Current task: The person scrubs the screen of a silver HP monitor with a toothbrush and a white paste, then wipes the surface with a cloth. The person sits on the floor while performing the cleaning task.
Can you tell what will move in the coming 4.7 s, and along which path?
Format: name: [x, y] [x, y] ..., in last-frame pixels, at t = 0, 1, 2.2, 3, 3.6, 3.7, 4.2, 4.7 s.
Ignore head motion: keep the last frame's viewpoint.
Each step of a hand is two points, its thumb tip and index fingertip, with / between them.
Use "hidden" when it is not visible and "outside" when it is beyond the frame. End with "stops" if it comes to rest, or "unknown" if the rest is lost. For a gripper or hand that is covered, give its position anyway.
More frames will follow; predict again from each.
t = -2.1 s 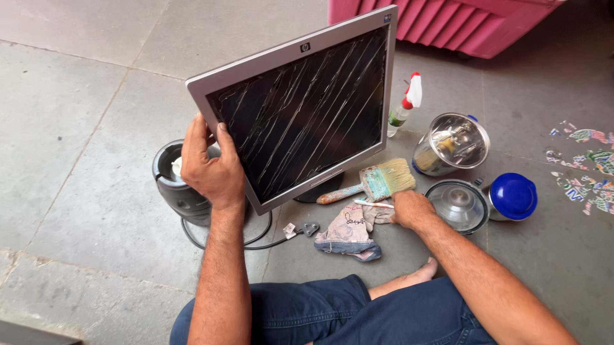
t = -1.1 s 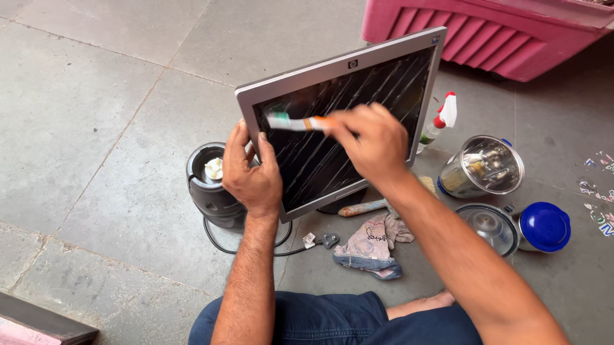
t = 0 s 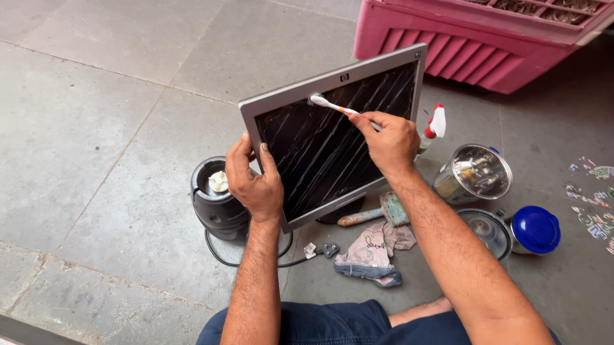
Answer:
silver HP monitor: [336, 142] [338, 142] [352, 148] [353, 153] [343, 127] stops
white and orange toothbrush: [345, 110] [350, 125] [304, 198] [331, 239] [326, 188] [321, 155] [304, 163] [301, 154]
left hand: [262, 146]/[252, 134] [234, 130]/[243, 116] [251, 128]/[262, 117] [245, 142]/[255, 122] [236, 128]/[251, 114] [235, 126]/[250, 112] [238, 123]/[252, 108] [239, 122]/[254, 107]
right hand: [351, 113]/[358, 115] [350, 135]/[342, 154] [309, 207]/[317, 220] [334, 242]/[339, 245] [336, 191]/[334, 184] [329, 160]/[330, 156] [310, 168]/[313, 170] [306, 164]/[308, 166]

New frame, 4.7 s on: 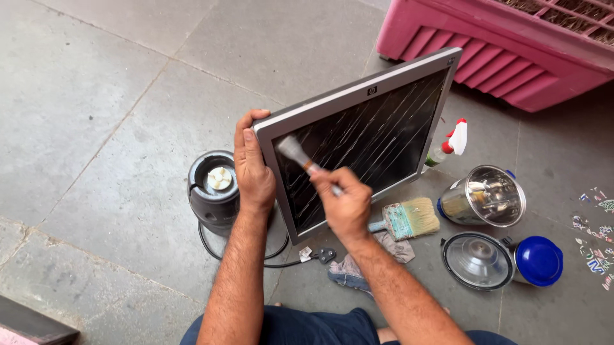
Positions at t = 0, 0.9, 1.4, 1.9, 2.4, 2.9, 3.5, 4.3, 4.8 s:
silver HP monitor: [360, 151] [357, 156] [354, 156] [352, 158] [355, 158] [354, 157] [352, 156] [352, 159] [352, 163]
white and orange toothbrush: [311, 168] [333, 159] [340, 176] [306, 208] [308, 218] [312, 229] [308, 202] [319, 229] [318, 214]
right hand: [316, 180]/[317, 181] [335, 168]/[337, 173] [342, 188]/[341, 192] [310, 217]/[308, 217] [310, 227]/[312, 245] [312, 233]/[313, 256] [314, 215]/[313, 243] [329, 239]/[312, 240] [322, 225]/[315, 238]

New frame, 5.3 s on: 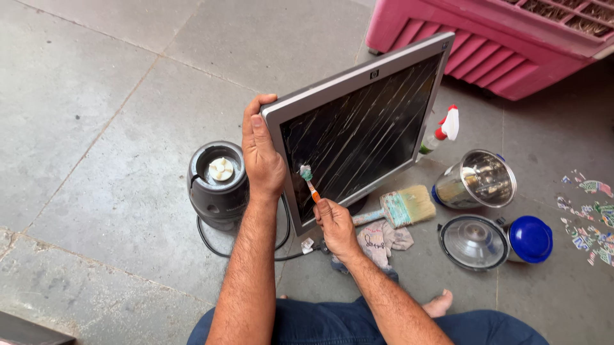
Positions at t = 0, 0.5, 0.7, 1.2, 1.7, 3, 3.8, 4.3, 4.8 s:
white and orange toothbrush: [316, 196] [310, 177] [314, 197] [311, 171] [312, 189] [330, 178] [341, 171] [347, 164] [371, 150]
left hand: [255, 118]/[273, 98] [248, 118]/[268, 99] [250, 113]/[267, 93] [248, 117]/[266, 97] [249, 117]/[267, 98] [251, 114]/[272, 96] [261, 124]/[265, 99] stops
right hand: [320, 198]/[319, 220] [320, 187]/[319, 209] [318, 199]/[316, 220] [320, 182]/[321, 207] [318, 198]/[316, 220] [337, 184]/[339, 205] [347, 176]/[347, 193] [349, 176]/[347, 186] [374, 154]/[367, 182]

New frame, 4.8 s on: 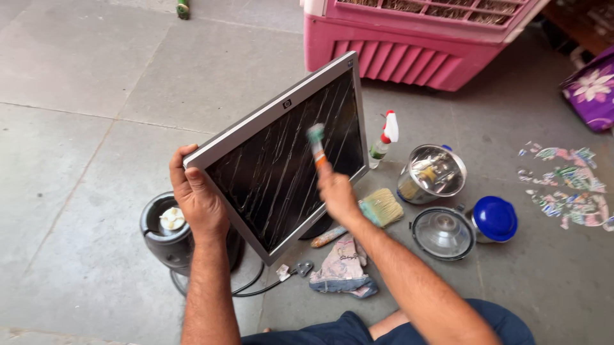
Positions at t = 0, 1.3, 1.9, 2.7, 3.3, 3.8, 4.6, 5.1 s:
white and orange toothbrush: [321, 162] [327, 148] [265, 181] [278, 223] [308, 249] [325, 234] [373, 189] [369, 171]
left hand: [190, 170]/[195, 146] [189, 170]/[197, 147] [181, 168]/[196, 147] [177, 165]/[194, 142] [180, 168]/[195, 142] [178, 168]/[193, 144] [200, 168]/[192, 150] [213, 163]/[188, 151]
right hand: [325, 165]/[326, 192] [329, 154]/[323, 169] [275, 189]/[270, 194] [282, 229]/[292, 235] [311, 255]/[317, 249] [325, 241]/[330, 237] [371, 194]/[367, 210] [368, 178]/[365, 194]

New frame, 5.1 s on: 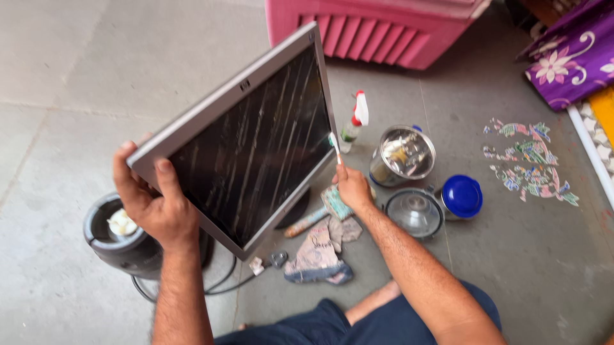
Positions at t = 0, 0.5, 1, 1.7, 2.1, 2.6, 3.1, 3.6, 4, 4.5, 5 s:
silver HP monitor: [247, 148] [249, 153] [246, 148] [245, 149] [259, 145] [263, 141] [263, 146] [283, 151] stops
white and orange toothbrush: [340, 160] [338, 162] [336, 137] [349, 151] [344, 144] [343, 115] [343, 136] [369, 136] [363, 137] [359, 144] [367, 135]
left hand: [162, 161]/[130, 149] [169, 165]/[142, 150] [165, 163]/[140, 152] [143, 140]/[119, 118] [284, 101]/[265, 58] [329, 97]/[323, 50] [314, 78]/[322, 52] [341, 95]/[355, 75] [347, 106]/[351, 71] [350, 103]/[350, 90] [344, 100]/[343, 69]
right hand: [338, 167]/[336, 184] [336, 169]/[336, 184] [333, 138]/[334, 147] [349, 159]/[348, 162] [346, 153]/[337, 160] [343, 125]/[330, 140] [345, 140]/[333, 159] [373, 145]/[358, 161] [368, 151]/[355, 168] [366, 148]/[354, 167] [370, 148]/[361, 154]

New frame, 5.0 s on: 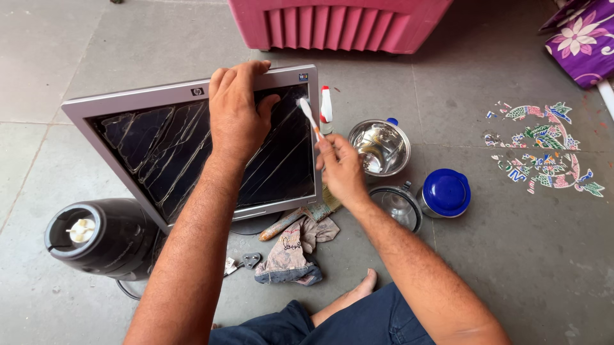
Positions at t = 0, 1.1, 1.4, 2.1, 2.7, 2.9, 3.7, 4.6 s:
white and orange toothbrush: [317, 131] [300, 146] [303, 173] [307, 139] [306, 170] [302, 130] [209, 116] [240, 112]
left hand: [275, 97]/[263, 66] [298, 168]/[302, 186] [302, 186]/[305, 206] [308, 162]/[312, 184] [307, 179]/[306, 201] [300, 152]/[302, 176] [207, 125]/[182, 144] [236, 125]/[207, 147]

